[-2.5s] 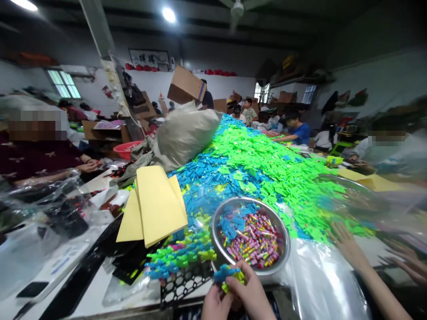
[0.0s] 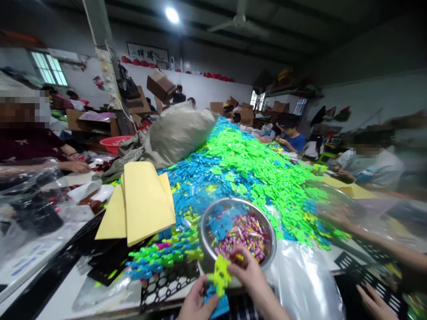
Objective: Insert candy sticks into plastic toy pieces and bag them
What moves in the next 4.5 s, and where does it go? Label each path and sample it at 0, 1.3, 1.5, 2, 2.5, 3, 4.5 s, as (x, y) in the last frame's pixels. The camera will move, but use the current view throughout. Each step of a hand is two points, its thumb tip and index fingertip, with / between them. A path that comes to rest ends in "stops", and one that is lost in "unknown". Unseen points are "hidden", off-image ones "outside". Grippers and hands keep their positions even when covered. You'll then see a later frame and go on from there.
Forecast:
blue plastic toy piece: (218, 302) (200, 318) outside outside outside outside outside
yellow plastic toy piece: (220, 274) (230, 235) stops
left hand: (219, 292)/(215, 276) (202, 313)/(196, 299) (203, 314)/(199, 306) (211, 314)/outside (215, 317)/outside outside outside
right hand: (227, 265)/(232, 254) outside outside outside outside outside outside

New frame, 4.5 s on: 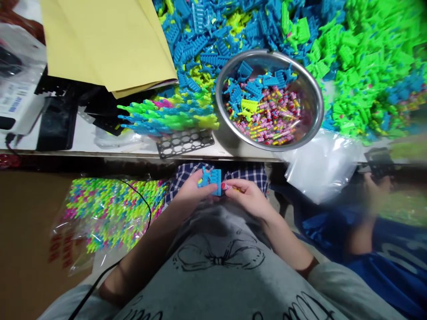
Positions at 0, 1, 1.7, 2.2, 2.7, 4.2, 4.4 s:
blue plastic toy piece: (212, 180) (214, 187) (218, 186) (210, 173) hidden (205, 183) (202, 184)
pink and yellow candy stick: (232, 188) (229, 189) (232, 190) (235, 182) (239, 177) (217, 170) (215, 170)
left hand: (220, 186)/(214, 178) (221, 191)/(217, 191) (225, 191)/(221, 193) (210, 175)/(204, 180) unknown
right hand: (224, 192)/(220, 186) (228, 196)/(226, 199) (231, 195)/(226, 195) (228, 184)/(229, 179) (232, 173)/(235, 178) (211, 169)/(213, 174) (208, 169)/(209, 176)

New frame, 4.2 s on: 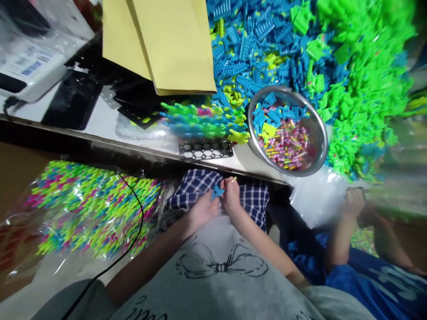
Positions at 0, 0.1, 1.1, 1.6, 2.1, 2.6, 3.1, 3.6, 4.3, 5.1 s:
blue plastic toy piece: (218, 191) (216, 193) (218, 199) (218, 197) (221, 204) (224, 203) (224, 202) (223, 198) (234, 200) (234, 197)
pink and yellow candy stick: (232, 181) (231, 181) (233, 190) (234, 193) (238, 201) (240, 202) (241, 201) (233, 195) (242, 193) (241, 189)
left hand: (213, 190)/(215, 200) (212, 189)/(213, 202) (214, 194)/(218, 205) (215, 192)/(218, 206) (218, 195)/(220, 208) (219, 194)/(224, 203) (218, 193)/(221, 204) (218, 197)/(219, 194) (213, 201)/(220, 192) (224, 208)/(222, 189)
right hand: (226, 179)/(226, 184) (224, 179)/(223, 185) (225, 188)/(218, 195) (225, 194)/(219, 187) (229, 194)/(218, 200) (237, 194)/(223, 197) (235, 194)/(226, 194) (240, 185)/(238, 193) (249, 181)/(237, 191) (245, 178)/(238, 189)

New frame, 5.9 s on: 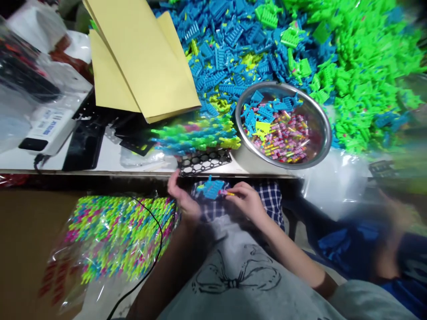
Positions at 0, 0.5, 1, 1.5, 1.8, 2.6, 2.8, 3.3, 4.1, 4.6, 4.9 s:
blue plastic toy piece: (212, 188) (227, 152) (228, 148) (224, 148) (225, 152) hidden hidden hidden hidden hidden hidden
pink and yellow candy stick: (227, 193) (232, 170) (230, 162) hidden hidden hidden hidden hidden hidden hidden hidden
left hand: (181, 189)/(181, 173) (193, 184)/(182, 170) (190, 178)/(186, 172) (192, 178)/(187, 171) (190, 177)/(186, 170) (189, 177)/(184, 170) (189, 176)/(184, 170) (189, 177)/(182, 170) (185, 177)/(178, 164) (185, 172)/(178, 162) (186, 172)/(181, 164)
right hand: (227, 197)/(226, 193) (229, 177)/(230, 170) (225, 159)/(225, 158) (222, 159)/(221, 160) (222, 159)/(221, 160) (222, 157)/(222, 159) (222, 157)/(222, 158) (222, 157)/(222, 159) (223, 159)/(220, 163) (227, 168)/(222, 161) (297, 112)/(291, 108)

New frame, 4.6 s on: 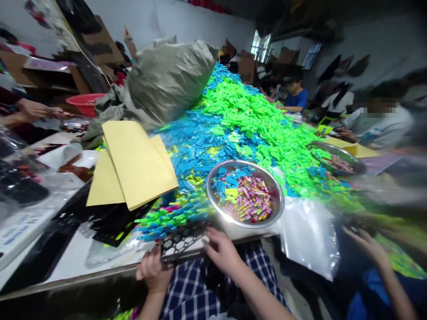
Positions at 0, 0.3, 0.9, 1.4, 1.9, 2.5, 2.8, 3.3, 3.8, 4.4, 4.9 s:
yellow plastic toy piece: (232, 194) (232, 194) (231, 196) (238, 216) (202, 283) (200, 281) (200, 279) (200, 274) (200, 280) (192, 277) (198, 267)
pink and yellow candy stick: hidden hidden hidden hidden hidden (214, 292) (214, 281) (221, 279) (214, 273) (209, 273) (213, 280)
left hand: (167, 257)/(159, 246) (168, 256)/(162, 247) (168, 259)/(165, 248) (142, 292)/(162, 254) (165, 279)/(193, 250) (180, 258)/(190, 251) (181, 255)/(192, 249) (175, 255)/(190, 240) (165, 269)/(191, 243) (175, 260)/(187, 259) (180, 250)/(194, 257)
right hand: (207, 243)/(202, 236) (251, 182)/(247, 179) (234, 192)/(234, 191) (246, 219)/(246, 222) (210, 288)/(207, 293) (214, 304)/(211, 298) (217, 281)/(211, 292) (208, 286)/(210, 281) (208, 280)/(217, 290) (208, 282)/(205, 283) (207, 288)/(201, 281)

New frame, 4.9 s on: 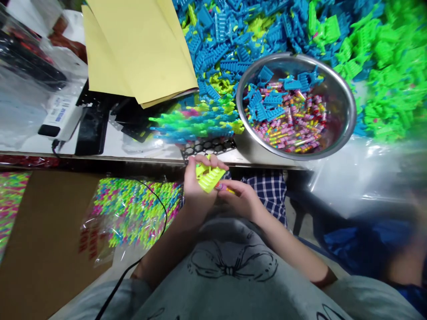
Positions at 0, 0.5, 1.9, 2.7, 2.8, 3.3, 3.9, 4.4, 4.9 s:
yellow plastic toy piece: (210, 177) (219, 170) (222, 171) (209, 184) (208, 185) (218, 185) (217, 183) (217, 184) (223, 168)
pink and yellow candy stick: (225, 188) (234, 180) (239, 179) (224, 189) (223, 190) (229, 194) (227, 191) (226, 192) (228, 187)
left hand: (191, 157)/(206, 167) (207, 147)/(214, 162) (213, 150)/(219, 167) (205, 162)/(209, 177) (204, 164)/(207, 176) (216, 168)/(217, 177) (217, 167)/(217, 175) (219, 169)/(217, 178) (199, 181)/(185, 161)
right hand: (218, 193)/(213, 186) (227, 183)/(222, 182) (233, 181)/(223, 174) (223, 197)/(220, 198) (221, 196)/(218, 198) (222, 198)/(224, 199) (221, 194)/(222, 197) (220, 196)/(222, 199) (225, 193)/(226, 183)

